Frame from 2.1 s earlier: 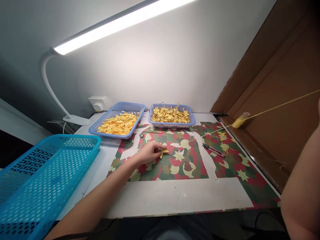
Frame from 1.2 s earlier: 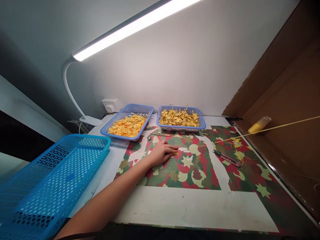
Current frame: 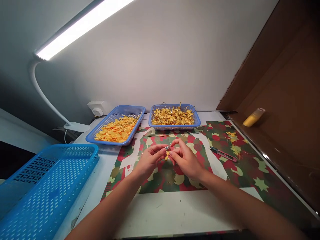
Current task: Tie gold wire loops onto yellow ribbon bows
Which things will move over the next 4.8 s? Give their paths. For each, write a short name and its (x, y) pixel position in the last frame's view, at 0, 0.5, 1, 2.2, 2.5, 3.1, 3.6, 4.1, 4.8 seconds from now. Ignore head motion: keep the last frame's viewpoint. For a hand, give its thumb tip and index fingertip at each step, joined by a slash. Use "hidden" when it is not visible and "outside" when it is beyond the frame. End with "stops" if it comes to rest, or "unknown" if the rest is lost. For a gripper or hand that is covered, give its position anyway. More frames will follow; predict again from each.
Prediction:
yellow ribbon bow: (167, 155) hidden hidden (167, 144) (171, 146) (175, 150) (177, 156) (176, 153) (175, 153)
sewing needle with yellow thread: (170, 149) (171, 154) hidden hidden hidden hidden (179, 157) (179, 152) (179, 157)
left hand: (168, 149)/(169, 147) (168, 153)/(169, 153) (177, 145)/(178, 145) (165, 145)/(165, 146) (169, 145)/(170, 148) (172, 148)/(172, 150) (174, 151)/(171, 154) (174, 151)/(172, 152) (174, 152)/(170, 154)
right hand: (169, 151)/(170, 149) (166, 153)/(173, 152) (175, 149)/(173, 151) unknown

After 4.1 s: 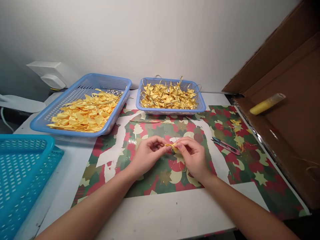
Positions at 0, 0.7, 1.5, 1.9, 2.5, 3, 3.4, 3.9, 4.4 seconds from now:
left hand: (172, 146)/(168, 146) (171, 147)/(165, 148) (164, 152)/(164, 155) (165, 149)/(167, 148) (165, 151)/(166, 155) (164, 147)/(164, 151) stops
right hand: (178, 143)/(175, 150) (175, 151)/(182, 161) (173, 151)/(180, 160) (174, 153)/(179, 161) (174, 154)/(178, 163) (172, 151)/(173, 161) stops

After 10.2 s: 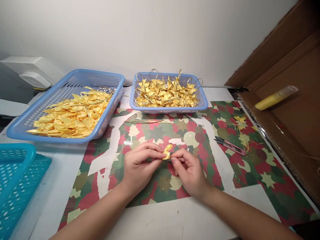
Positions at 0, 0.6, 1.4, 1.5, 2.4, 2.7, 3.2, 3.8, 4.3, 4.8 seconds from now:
yellow ribbon bow: (167, 152) (168, 153) (168, 154) (168, 154) (169, 156) (169, 155) (171, 162) (174, 162) (167, 154) (162, 154)
small silver bell: hidden (171, 155) (171, 154) (171, 154) hidden hidden hidden hidden (173, 163) (172, 169)
sewing needle with yellow thread: hidden hidden hidden hidden hidden hidden hidden (172, 154) hidden outside
left hand: (160, 155)/(165, 159) (162, 154)/(165, 160) (161, 154)/(166, 161) (161, 154)/(166, 161) (167, 160)/(172, 165) (167, 159)/(171, 164) (169, 160)/(172, 166) (171, 159)/(173, 165) (158, 152)/(163, 156) (166, 157)/(161, 153)
right hand: (173, 158)/(173, 165) (174, 160)/(173, 166) (174, 159)/(173, 165) (173, 158)/(173, 166) (175, 156)/(169, 163) (174, 156)/(169, 162) (172, 154)/(170, 160) (174, 152)/(172, 155) unknown

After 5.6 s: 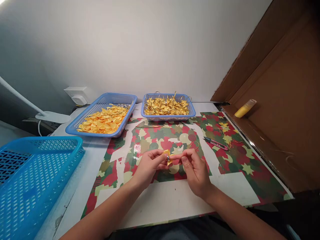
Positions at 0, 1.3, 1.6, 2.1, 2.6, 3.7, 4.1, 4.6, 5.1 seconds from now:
yellow ribbon bow: (167, 157) (166, 196) (174, 193) (188, 187) (189, 186) (191, 185) (189, 181) stops
sewing needle with yellow thread: (177, 159) (203, 135) (193, 135) (191, 141) (189, 146) (190, 147) (191, 142) (194, 137) (199, 145)
left hand: (171, 153)/(169, 157) (162, 200)/(161, 211) (170, 187)/(172, 193) (182, 194)/(185, 184) (183, 187)/(186, 183) (184, 188)/(188, 186) (168, 148)/(169, 146) (148, 126)/(148, 130) (149, 136)/(150, 132)
right hand: (183, 156)/(181, 160) (215, 100)/(212, 102) (201, 99)/(200, 101) unknown

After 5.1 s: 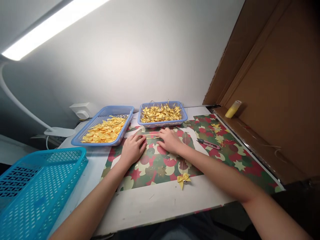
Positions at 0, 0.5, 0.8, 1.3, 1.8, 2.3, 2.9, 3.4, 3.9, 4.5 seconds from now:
gold wire piece: (152, 138) (151, 145) (158, 145) (171, 158) (173, 162) (173, 163) (175, 171) (173, 172) (182, 176) (185, 179)
left hand: (146, 142)/(147, 139) (146, 147)/(147, 145) (153, 147)/(153, 148) (169, 155)/(168, 161) (166, 162)/(166, 163) (168, 164)/(165, 169) (175, 165)/(176, 164) (172, 167)/(173, 172) (178, 175)/(180, 172) (179, 175)/(180, 171)
right hand: (158, 142)/(157, 139) (157, 144)/(156, 144) (167, 143)/(166, 148) (174, 161)/(174, 165) (182, 163)/(181, 162) (178, 161)/(179, 161) (178, 162)/(178, 162) (178, 170)/(179, 163) (181, 172)/(180, 179) (184, 174)/(183, 180)

